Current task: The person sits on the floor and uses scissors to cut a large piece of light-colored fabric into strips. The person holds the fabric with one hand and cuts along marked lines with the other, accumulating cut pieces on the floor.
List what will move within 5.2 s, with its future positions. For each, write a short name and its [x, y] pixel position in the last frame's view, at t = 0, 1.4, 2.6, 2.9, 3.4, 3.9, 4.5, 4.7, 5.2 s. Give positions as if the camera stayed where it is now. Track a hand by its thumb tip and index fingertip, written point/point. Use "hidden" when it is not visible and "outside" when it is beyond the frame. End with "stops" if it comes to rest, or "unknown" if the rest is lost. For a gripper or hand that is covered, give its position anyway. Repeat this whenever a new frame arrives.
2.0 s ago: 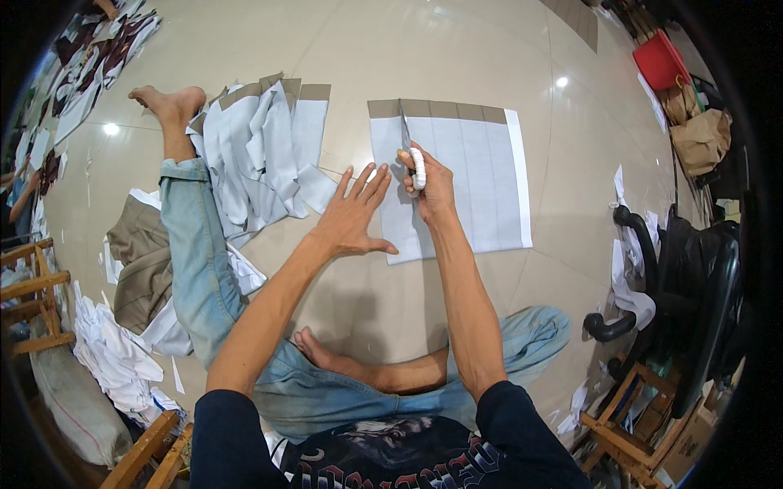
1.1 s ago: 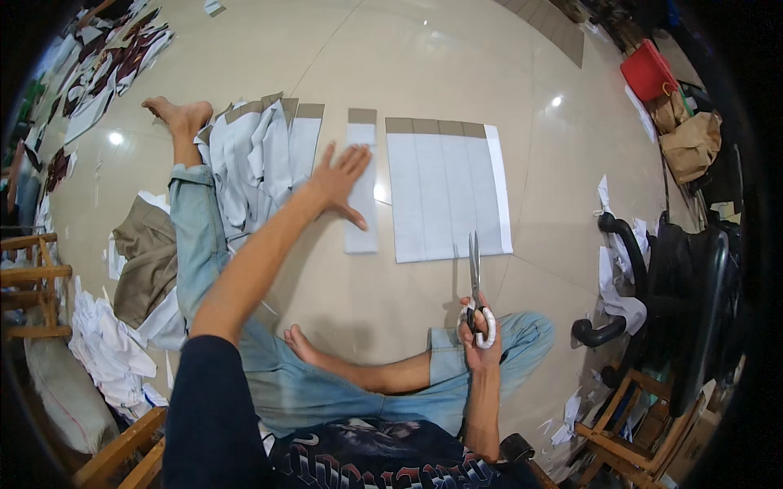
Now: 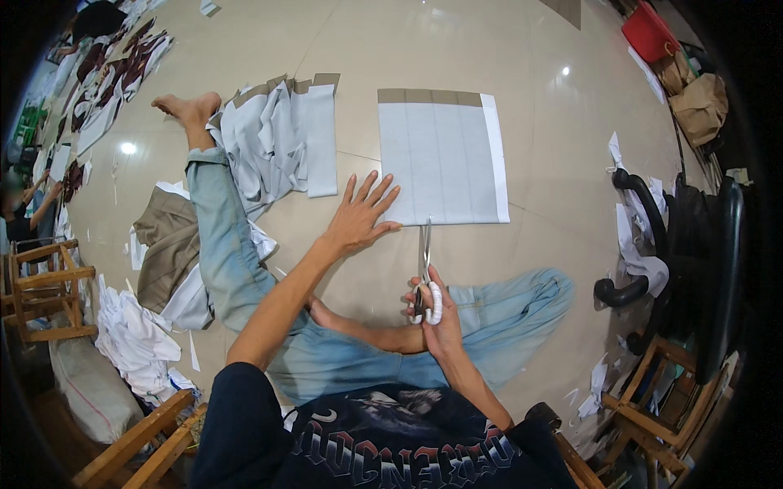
white-handled scissors: [427, 279] [422, 271] [421, 236] [418, 235] [417, 223] [415, 217] [414, 199] [415, 185] [416, 182]
right hand: [427, 289]/[429, 268] [416, 280]/[422, 258] [412, 239]/[419, 224] [409, 242]/[418, 223] [408, 227]/[416, 213] [406, 219]/[414, 206] [406, 203]/[413, 192] [406, 190]/[415, 180] [409, 186]/[415, 174]

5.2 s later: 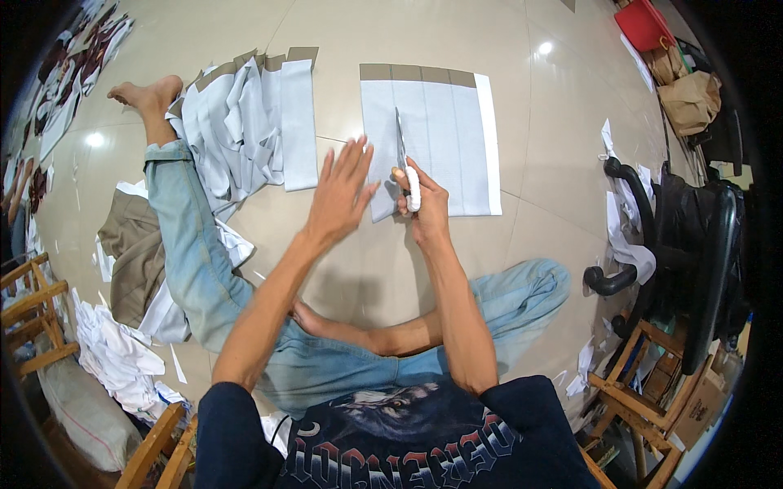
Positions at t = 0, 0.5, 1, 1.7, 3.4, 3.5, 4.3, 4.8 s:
white-handled scissors: [406, 169] [406, 156] [405, 141] [404, 126] [481, 242] [481, 241] [486, 239] [427, 274]
light fabric sheet with white edge: [431, 139] [431, 139] [429, 136] [429, 136] [447, 141] [447, 141] [422, 130] [418, 127]
left hand: [380, 192]/[370, 148] [384, 149]/[370, 95] [384, 149]/[371, 94] [384, 149]/[371, 94] [295, 185]/[320, 103] [302, 183]/[325, 101] [404, 162]/[394, 95] [378, 159]/[366, 118]
right hand: [400, 174]/[405, 160] [398, 160]/[403, 150] [395, 145]/[402, 136] [394, 124]/[400, 118] [481, 253]/[480, 228] [481, 253]/[480, 228] [484, 247]/[483, 226] [428, 284]/[425, 261]

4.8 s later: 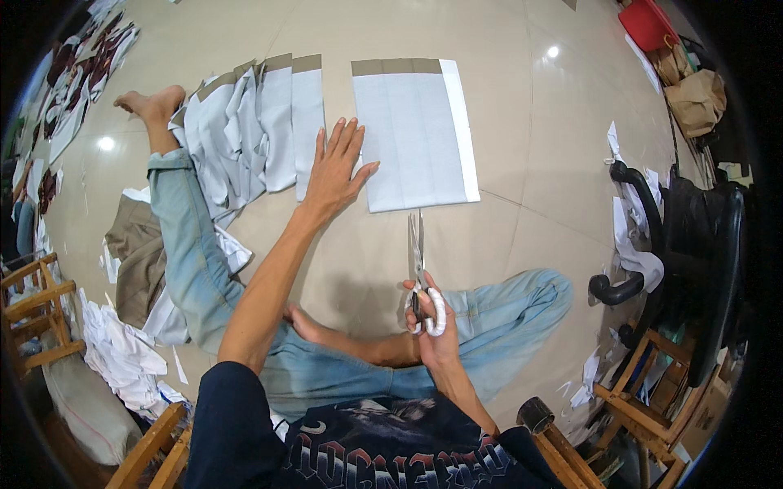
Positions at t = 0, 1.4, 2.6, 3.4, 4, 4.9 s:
white-handled scissors: [423, 284] [413, 257] [412, 214] [409, 201] [408, 197] [408, 179]
right hand: [424, 294]/[422, 271] [406, 267]/[413, 242] [404, 225]/[410, 206] [399, 207]/[407, 191] [399, 203]/[406, 190] [398, 184]/[405, 173]

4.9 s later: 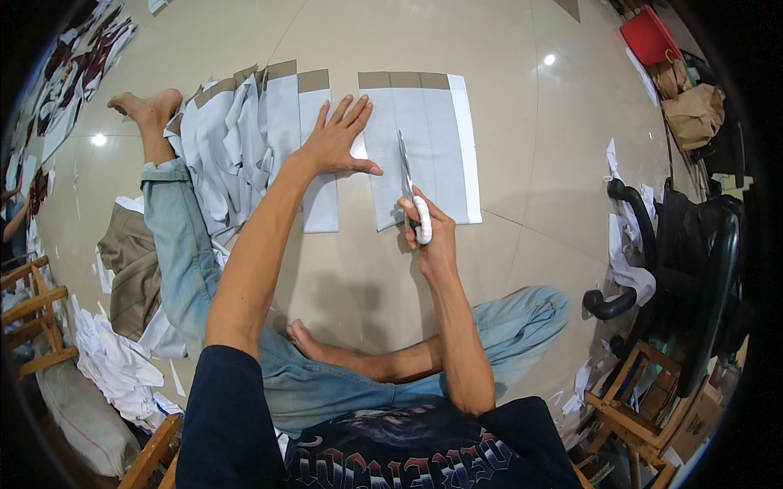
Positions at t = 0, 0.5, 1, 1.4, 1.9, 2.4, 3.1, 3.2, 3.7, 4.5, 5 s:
white-handled scissors: [414, 198] [413, 189] [408, 175] [404, 161] [404, 145] [406, 129] [401, 117] [408, 116] [486, 272] [450, 285] [447, 270]
light fabric sheet with white edge: [420, 149] [421, 147] [420, 147] hidden hidden hidden [440, 144] [445, 146] [435, 151] stops
light fabric strip with brown tip: [318, 171] [318, 171] [318, 171] [318, 171] [318, 171] [318, 171] [318, 171] [318, 171] [315, 166] [274, 137] [274, 137]
light fabric strip with brown tip: hidden hidden hidden hidden hidden hidden [383, 147] [387, 148] [345, 150] [306, 133] [306, 133]
right hand: [404, 204]/[409, 191] [401, 191]/[408, 179] [399, 178]/[405, 168] [392, 164]/[401, 154] [393, 149]/[402, 139] [394, 131]/[402, 126] [392, 120]/[399, 112] [400, 121]/[406, 111] [480, 283]/[482, 257] [454, 293]/[448, 272] [442, 276]/[445, 254]

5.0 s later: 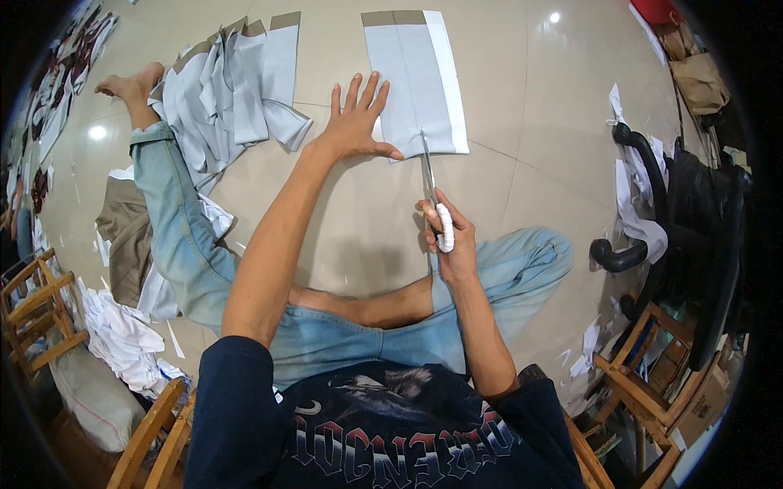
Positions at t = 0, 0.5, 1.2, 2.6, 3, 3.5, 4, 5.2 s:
white-handled scissors: [436, 205] [434, 206] [437, 196] [431, 172] [425, 151] [425, 138] [424, 126] [421, 94]
right hand: [429, 210]/[433, 191] [428, 216]/[433, 192] [430, 205]/[433, 187] [424, 176]/[427, 162] [417, 158]/[423, 144] [418, 144]/[423, 132] [414, 130]/[421, 121] [409, 99]/[415, 93]

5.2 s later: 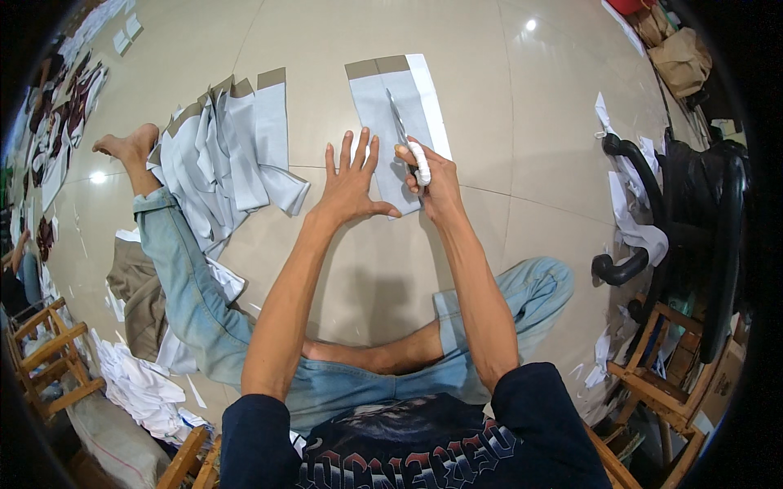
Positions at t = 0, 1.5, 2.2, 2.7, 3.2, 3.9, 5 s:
white-handled scissors: [410, 144] [402, 121] [395, 105] [429, 123] [480, 262] [434, 243] [428, 230]
light fabric sheet with white edge: hidden [397, 132] [402, 129] [418, 125] [418, 125] [396, 110] [396, 116]
light fabric strip with brown tip: hidden hidden [379, 140] [372, 143] [293, 159] stops
right hand: [399, 153]/[404, 143] [394, 125]/[397, 115] [392, 107]/[391, 99] [425, 131]/[424, 115] [491, 276]/[477, 249] [428, 251]/[432, 226] [418, 239]/[426, 215]

